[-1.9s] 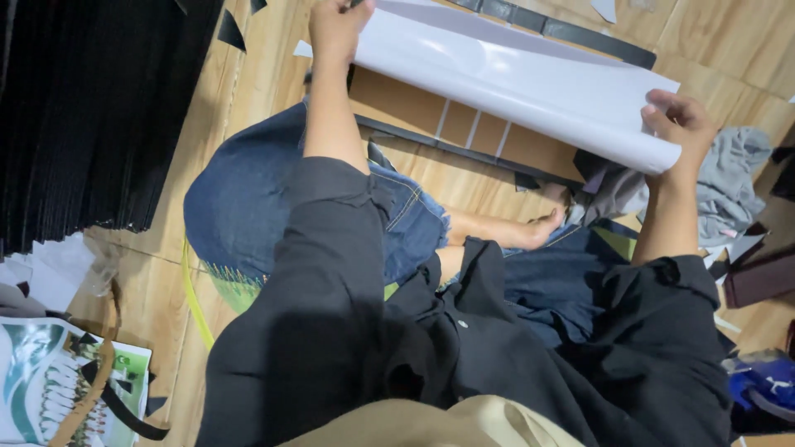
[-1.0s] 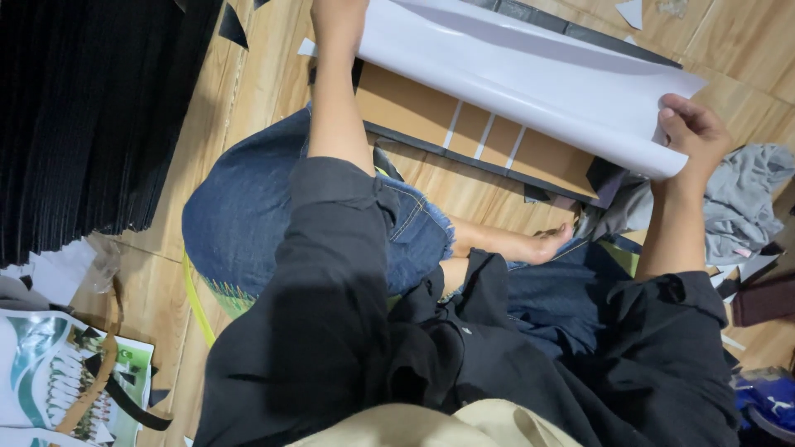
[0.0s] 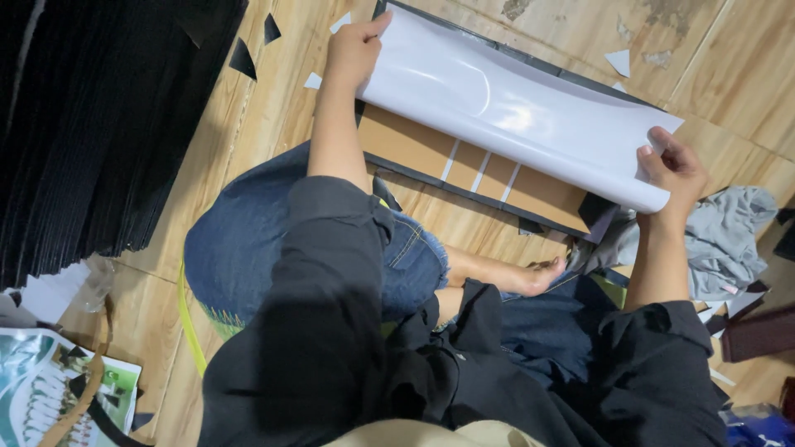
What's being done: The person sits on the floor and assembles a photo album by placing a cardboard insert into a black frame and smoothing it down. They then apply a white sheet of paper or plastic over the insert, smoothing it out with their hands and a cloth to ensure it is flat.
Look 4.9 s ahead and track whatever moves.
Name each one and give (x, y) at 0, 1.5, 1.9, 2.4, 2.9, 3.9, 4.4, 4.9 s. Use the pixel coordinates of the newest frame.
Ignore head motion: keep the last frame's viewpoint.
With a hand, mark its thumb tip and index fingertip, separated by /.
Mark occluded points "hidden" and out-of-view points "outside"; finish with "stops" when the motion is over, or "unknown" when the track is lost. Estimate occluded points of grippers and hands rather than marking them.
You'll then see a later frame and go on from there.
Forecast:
left hand: (366, 40)/(389, 10) (394, 46)/(399, 21) (392, 44)/(398, 19) (391, 42)/(398, 16) (391, 42)/(374, 16) (385, 32)/(390, 12) stops
right hand: (644, 146)/(657, 131) (655, 143)/(661, 128) stops

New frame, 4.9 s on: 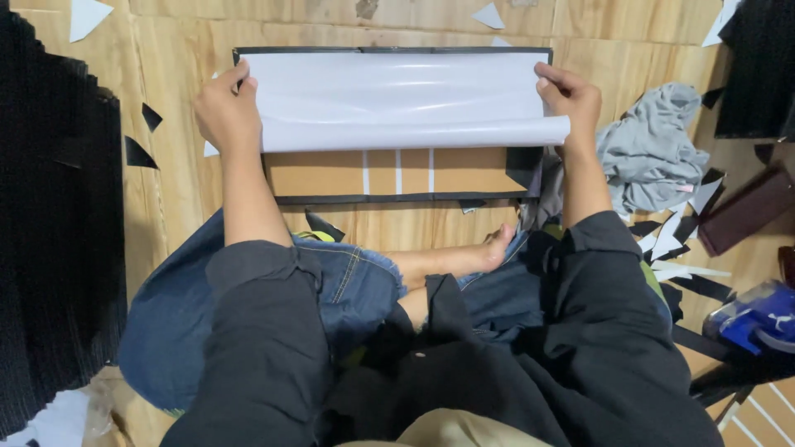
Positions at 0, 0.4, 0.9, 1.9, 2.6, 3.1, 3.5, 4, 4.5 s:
glossy white sheet: (400, 101) (402, 100) (403, 101) (401, 108) (394, 112) (395, 111) (402, 114) stops
left hand: (248, 83)/(245, 65) (248, 84)/(246, 67) (370, 97)/(398, 71) (389, 98)/(406, 63) (402, 130)/(393, 87) (257, 122)/(235, 116) (255, 112)/(233, 112) (235, 103)/(243, 119) (300, 87)/(269, 36)
right hand: (542, 83)/(540, 68) (541, 81)/(539, 67) (539, 80)/(538, 64) (412, 182)/(407, 190) (408, 143)/(421, 104) (473, 135)/(500, 100) (430, 151)/(428, 106) (414, 150)/(424, 109) (414, 148)/(424, 106)

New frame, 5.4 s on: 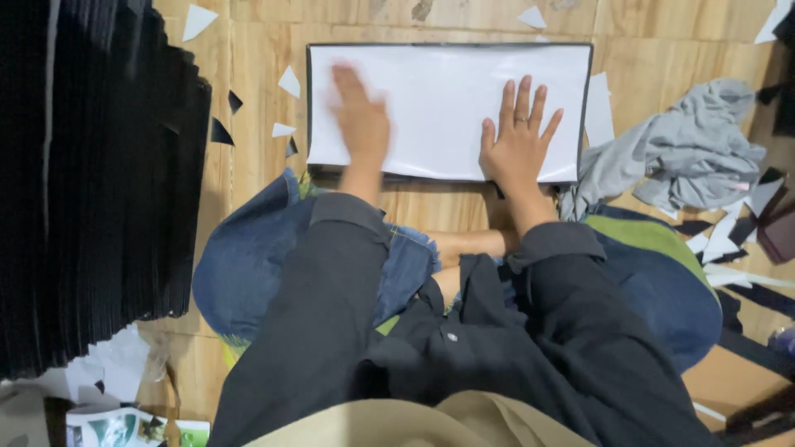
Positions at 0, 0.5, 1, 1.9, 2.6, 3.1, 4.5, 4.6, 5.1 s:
grey cloth: (686, 149) (686, 149) (636, 134) (541, 107) (581, 94) (500, 91) (510, 117) (514, 134) (513, 120)
left hand: (382, 91)/(351, 63) (347, 114)/(313, 103) (409, 110)/(388, 75) (320, 73)/(299, 47) (357, 72)/(345, 37) (350, 66)/(332, 32) (410, 82)/(402, 45) stops
right hand: (488, 116)/(512, 79) (648, 111)/(706, 99) unknown

